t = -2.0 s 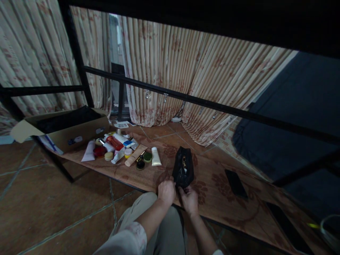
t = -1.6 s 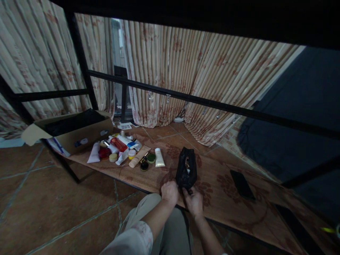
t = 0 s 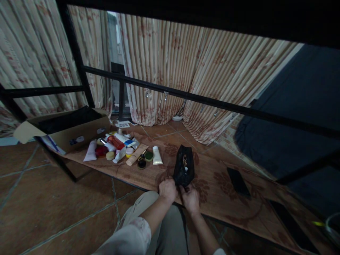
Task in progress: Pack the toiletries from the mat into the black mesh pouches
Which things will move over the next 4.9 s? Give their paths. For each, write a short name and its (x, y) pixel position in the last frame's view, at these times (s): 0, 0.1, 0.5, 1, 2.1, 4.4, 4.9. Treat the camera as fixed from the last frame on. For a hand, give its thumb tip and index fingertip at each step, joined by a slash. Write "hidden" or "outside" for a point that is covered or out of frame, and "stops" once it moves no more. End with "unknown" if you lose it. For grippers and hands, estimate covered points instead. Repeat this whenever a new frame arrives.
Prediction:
black mesh pouch filled with toiletries: (184, 165) (184, 165) (184, 165) (184, 165) (184, 165) (229, 166) (229, 166)
right hand: (182, 186)/(182, 186) (181, 186)/(181, 186) (181, 185)/(181, 186) (178, 184)/(181, 189) (183, 185)/(183, 182) (227, 181)/(227, 179) (235, 187)/(231, 183)

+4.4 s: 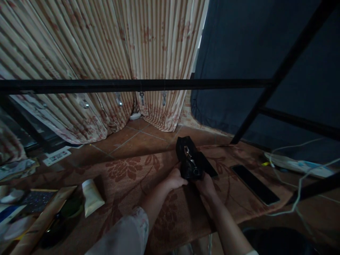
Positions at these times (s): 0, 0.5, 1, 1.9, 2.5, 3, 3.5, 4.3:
empty black mesh pouch: hidden hidden hidden hidden hidden outside outside (124, 187)
left hand: (189, 184)/(189, 163) (185, 191)/(180, 170) (103, 198)/(102, 189) (57, 207)/(60, 196) outside outside unknown
right hand: (193, 178)/(193, 173) (203, 180)/(199, 175) (202, 189)/(199, 189) (107, 216)/(115, 206) (94, 210)/(105, 196) unknown

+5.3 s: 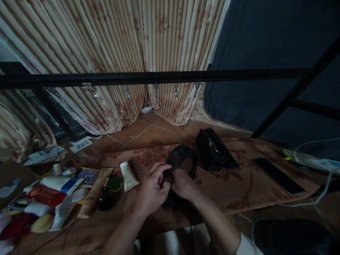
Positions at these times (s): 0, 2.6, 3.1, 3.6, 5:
empty black mesh pouch: (180, 172) (175, 186) (158, 167) (158, 168) (162, 163)
left hand: (162, 183)/(172, 168) (161, 163)/(163, 161) unknown

